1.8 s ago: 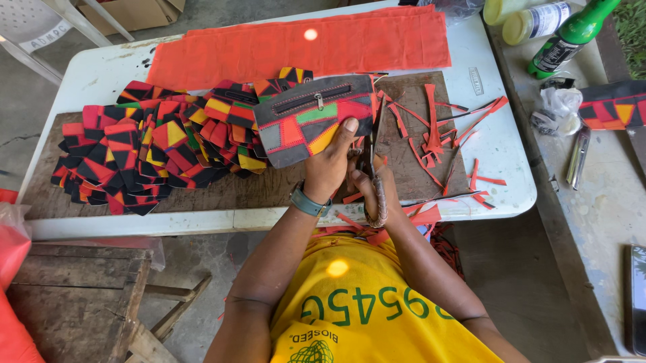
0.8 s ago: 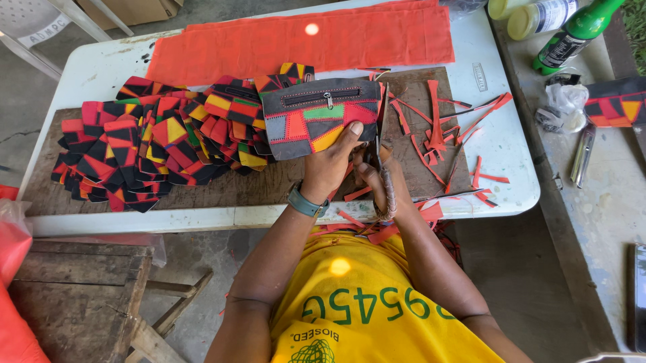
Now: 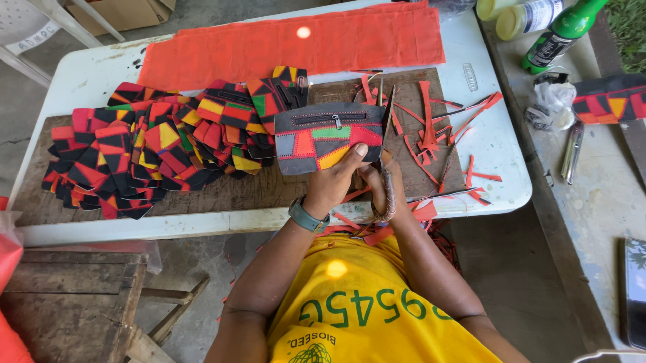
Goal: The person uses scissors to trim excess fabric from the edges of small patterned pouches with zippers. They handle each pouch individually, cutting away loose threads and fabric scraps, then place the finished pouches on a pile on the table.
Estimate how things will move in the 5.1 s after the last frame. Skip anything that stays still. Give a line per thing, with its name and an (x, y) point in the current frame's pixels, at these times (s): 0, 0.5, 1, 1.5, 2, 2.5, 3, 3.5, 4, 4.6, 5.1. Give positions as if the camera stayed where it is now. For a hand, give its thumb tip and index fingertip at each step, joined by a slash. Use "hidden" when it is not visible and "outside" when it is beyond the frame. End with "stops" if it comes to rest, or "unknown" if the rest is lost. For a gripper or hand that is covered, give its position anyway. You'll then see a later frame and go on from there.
large scissors with wrapped handles: (381, 157) (412, 152) (436, 138) (439, 130) (428, 136) (427, 140) (428, 127) (435, 132) (439, 134) (442, 75) (410, 42)
patchwork zipper pouch with orange back: (329, 137) (366, 114) (298, 96) (298, 96) (298, 91) (285, 100) (283, 127) hidden hidden hidden hidden
long orange-backed strip of patchwork panels: (292, 48) (292, 48) (292, 48) (292, 48) (292, 48) (292, 48) (292, 48) (291, 56) (287, 56) (282, 47) (271, 51)
left hand: (361, 148)/(364, 145) (379, 146)/(376, 123) (350, 183)/(359, 165) (397, 293)/(427, 269) (300, 134)/(310, 105) (293, 76)/(302, 68) (310, 115)/(305, 99) (387, 57)/(389, 50) (387, 42)/(387, 38) (360, 35)/(362, 31) (311, 66)/(309, 46)
right hand: (363, 164)/(359, 168) (389, 158)/(386, 161) (415, 145)/(408, 155) (413, 137)/(403, 145) (407, 141)/(401, 148) (407, 144)/(403, 154) (409, 130)/(408, 151) (417, 135)/(414, 151) (423, 136)/(420, 150) (419, 70)/(430, 64) (382, 54)/(400, 45)

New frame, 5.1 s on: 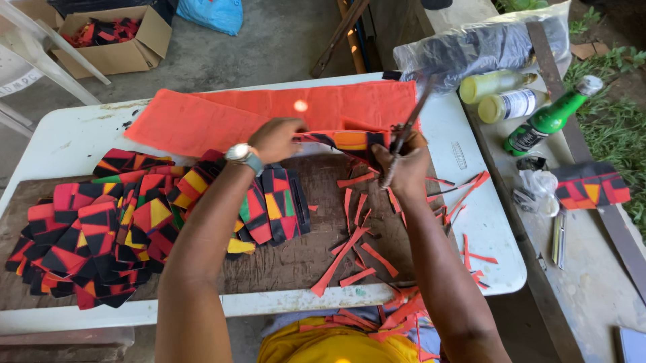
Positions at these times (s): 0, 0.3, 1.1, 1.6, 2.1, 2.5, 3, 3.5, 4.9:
large scissors with wrapped handles: (403, 138) (460, 112) (546, 194) (477, 195) (452, 206) (488, 229) (291, 259) (220, 272) (190, 259)
long orange-backed strip of patchwork panels: (264, 131) (288, 124) (337, 201) (338, 202) (322, 204) (296, 208) (292, 217) stops
left hand: (304, 147)/(303, 127) (244, 132)/(239, 122) (273, 185)/(267, 158) (295, 186)/(286, 147) (261, 242)/(266, 199) (204, 229)/(178, 185) (127, 220)/(97, 201) (164, 216)/(163, 213) (150, 226)/(145, 227)
right hand: (376, 146)/(393, 139) (411, 122)/(432, 118) (522, 172)/(540, 172) (456, 197)/(466, 198) (439, 212)/(459, 211) (442, 252)/(438, 249) (281, 277)/(281, 287) (217, 279)/(219, 297) (192, 261)/(193, 289)

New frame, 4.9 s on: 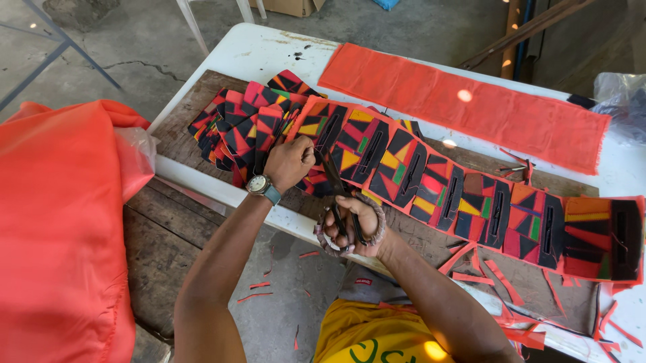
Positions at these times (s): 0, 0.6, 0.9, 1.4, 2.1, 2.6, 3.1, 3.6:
large scissors with wrapped handles: (340, 194) (332, 194) (329, 192) (393, 242) (402, 241) (402, 244) (398, 234) (375, 206)
left hand: (309, 151)/(306, 150) (309, 152)/(306, 151) (307, 154)/(304, 153) (362, 188)/(367, 173) (346, 176)/(353, 165) (349, 172)/(357, 162) (345, 171)/(342, 166) (351, 165)/(349, 162)
right hand: (341, 196)/(333, 220) (335, 195)/(327, 225) (328, 194)/(326, 221) (396, 246)/(386, 271) (405, 248)/(394, 271) (406, 248)/(395, 273) (406, 241)/(387, 267) (382, 209)/(373, 237)

